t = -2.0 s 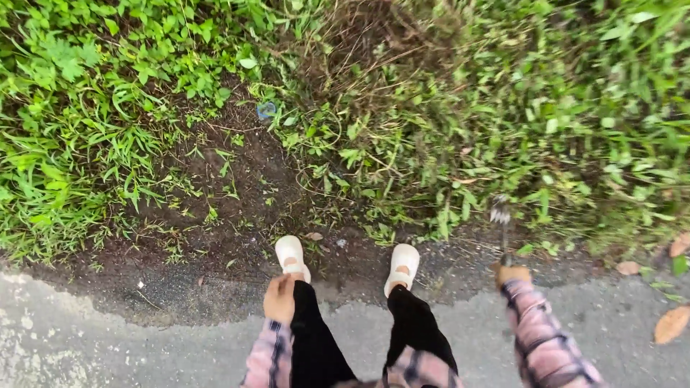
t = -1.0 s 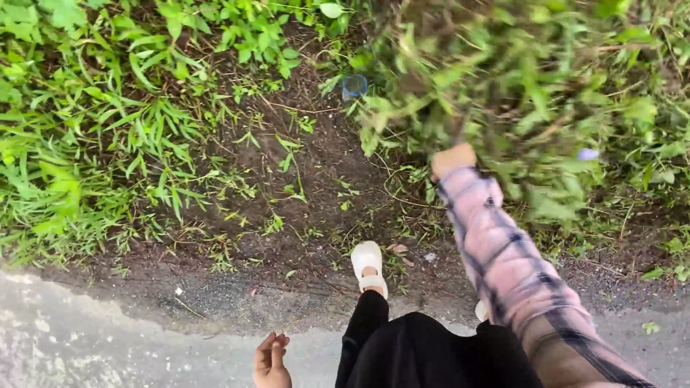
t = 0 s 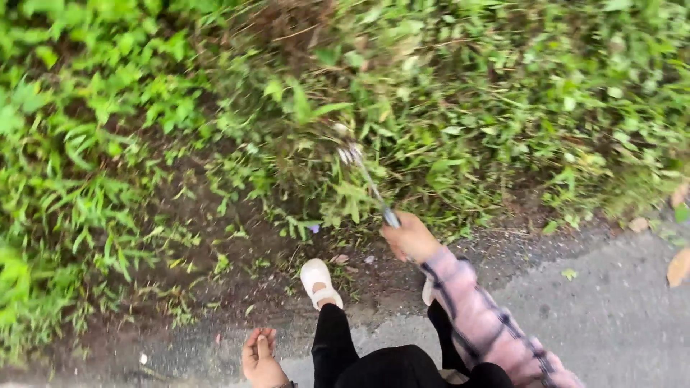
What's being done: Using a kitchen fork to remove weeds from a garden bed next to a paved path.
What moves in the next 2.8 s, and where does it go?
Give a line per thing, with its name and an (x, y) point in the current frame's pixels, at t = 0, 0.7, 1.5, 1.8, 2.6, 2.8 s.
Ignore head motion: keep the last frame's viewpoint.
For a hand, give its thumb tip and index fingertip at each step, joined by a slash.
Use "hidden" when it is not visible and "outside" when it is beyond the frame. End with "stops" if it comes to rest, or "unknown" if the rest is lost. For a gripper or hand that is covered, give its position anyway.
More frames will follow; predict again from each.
metal hand rake (weeding fork): (370, 183) (436, 32) (565, 349) outside outside outside
left hand: (260, 337)/(260, 331) (215, 359)/(211, 344) (219, 335)/(203, 298) outside/(360, 323) outside outside
right hand: (382, 231)/(390, 229) (440, 169)/(446, 160) (546, 387)/outside outside outside outside

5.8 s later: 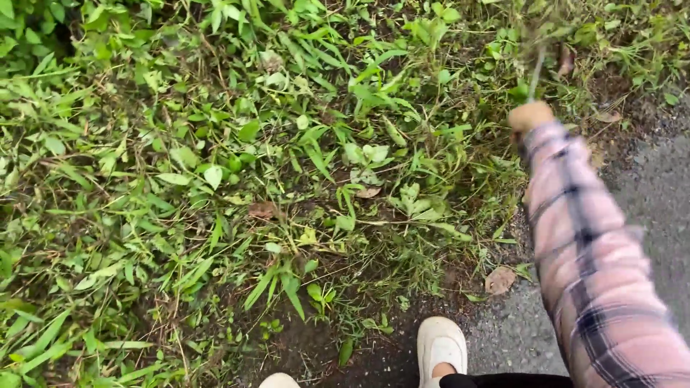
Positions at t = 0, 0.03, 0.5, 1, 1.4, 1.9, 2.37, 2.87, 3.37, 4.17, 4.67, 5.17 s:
metal hand rake (weeding fork): (537, 73) (526, 80) (310, 216) (277, 115) (438, 115) (332, 216) (160, 260) (195, 239) (175, 257) (360, 215) (452, 194) (362, 267)
tuft of leafy weeds: hidden hidden hidden hidden (438, 76) (340, 138) (111, 197) (153, 192) (140, 206) outside outside hidden
right hand: (518, 119)/(519, 127) (505, 125)/(508, 132) (310, 283)/(314, 246) (325, 188)/(329, 174) (419, 163)/(428, 162) (333, 282)/(338, 276) (228, 297)/(230, 288) (253, 297)/(258, 283) (236, 309)/(239, 294) (497, 172)/(494, 162) (424, 224)/(431, 222) (335, 313)/(345, 307)

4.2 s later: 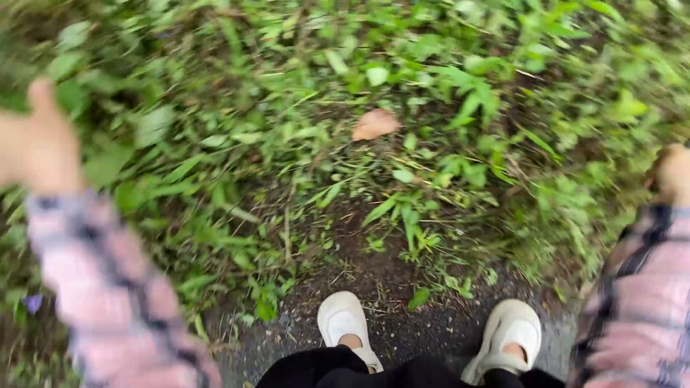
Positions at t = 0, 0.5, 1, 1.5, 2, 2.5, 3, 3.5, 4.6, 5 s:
metal hand rake (weeding fork): (494, 173) (586, 189) (474, 224) (352, 210) (451, 120) outside (685, 182) (598, 229) (576, 212) (568, 204)
small bunch of grass stems: hidden hidden hidden hidden hidden hidden hidden (609, 176) (596, 142) (592, 119)
left hand: (51, 83)/(11, 118) (280, 160)/(245, 147) (307, 158)/(285, 141) (290, 150)/(269, 139) (240, 161)/(220, 148) (411, 195)/(400, 178) (532, 211)/(518, 197) (544, 198)/(536, 178) (553, 184)/(551, 165) (576, 152)/(600, 115)
right hand: (641, 185)/(642, 174) (539, 209)/(545, 210) (433, 256)/(442, 255) (383, 277)/(387, 264) (481, 174)/(487, 181) outside (653, 203)/(645, 205) (583, 254)/(576, 262) (556, 252)/(565, 263) (551, 246)/(564, 248)

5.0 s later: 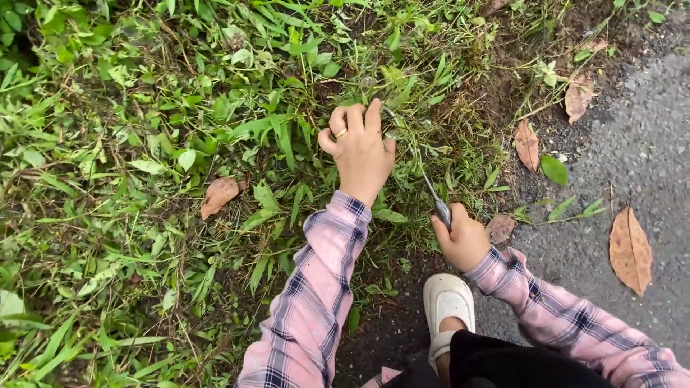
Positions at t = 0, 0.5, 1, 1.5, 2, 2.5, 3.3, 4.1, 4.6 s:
metal hand rake (weeding fork): (425, 176) (489, 49) (477, 78) (457, 157) (466, 16) (439, 173) outside (402, 192) (405, 18)
small bunch of grass stems: (388, 102) (376, 154) (315, 155) hidden hidden hidden hidden hidden hidden
left hand: (386, 140)/(376, 105) (346, 171)/(340, 161) (319, 197)/(300, 189) (337, 187)/(324, 177) (330, 196)/(316, 187) (350, 195)/(338, 184) (291, 221)/(276, 218) (354, 192)/(342, 180) (336, 202)/(326, 194)
right hand: (430, 221)/(444, 215) (479, 113)/(486, 122) (465, 121)/(473, 127) (456, 215)/(467, 223) (460, 76)/(464, 83) (449, 223)/(458, 228) (468, 10)/(474, 15) (435, 232)/(442, 242) (420, 65)/(432, 74)

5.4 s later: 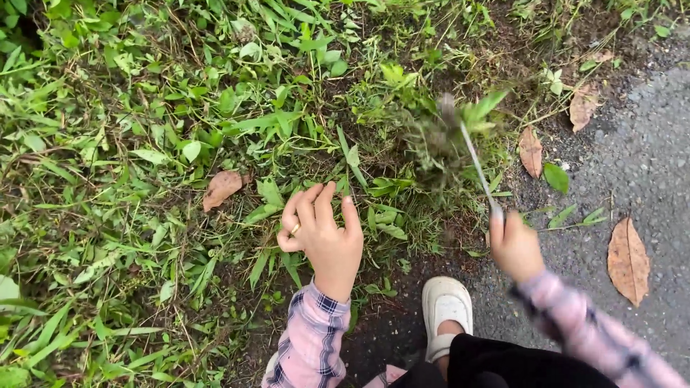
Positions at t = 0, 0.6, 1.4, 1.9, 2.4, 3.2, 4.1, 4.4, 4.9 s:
metal hand rake (weeding fork): (477, 164) (444, 92) (401, 54) (432, 155) (453, 50) (484, 183) (486, 94) (493, 161) outside
left hand: (343, 197)/(334, 186) (304, 206)/(292, 197) (316, 207)/(306, 198) (322, 198)/(313, 188) (323, 199)/(315, 190) (342, 189)/(334, 179) (319, 192)/(310, 185) (329, 188)/(319, 179) (277, 216)/(267, 215)
right hand: (491, 217)/(501, 232) (445, 119)/(455, 128) (417, 109)/(430, 116) (446, 194)/(457, 207) (464, 102)/(473, 115) (495, 224)/(501, 241) (492, 129)/(494, 147) (511, 206)/(520, 224) outside/(474, 3)

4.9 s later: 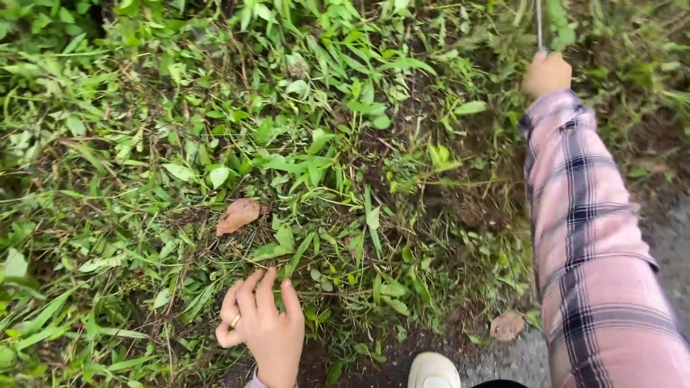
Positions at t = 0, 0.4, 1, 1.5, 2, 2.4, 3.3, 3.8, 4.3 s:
metal hand rake (weeding fork): (539, 22) (519, 71) (481, 271) (462, 54) (496, 208) (595, 293) (472, 313) (447, 303) (168, 299)
clump of weeds with roots and soil: hidden hidden hidden hidden hidden (571, 245) (448, 252) (395, 251) (51, 244)
left hand: (284, 277)/(274, 273) (317, 271)/(306, 263) (335, 289)/(326, 275) (292, 300)/(283, 292) (354, 286)/(348, 277) (386, 285)/(372, 265) (420, 278)/(408, 248) (399, 268)/(389, 255) (114, 247)/(108, 240)
right hand: (534, 69)/(539, 75) (516, 109)/(519, 126) (497, 330)/(505, 340) (470, 99)/(475, 112) (508, 256)/(516, 273) (561, 347)/(563, 364) outside/(501, 385) (471, 378)/(478, 366) (221, 354)/(233, 334)

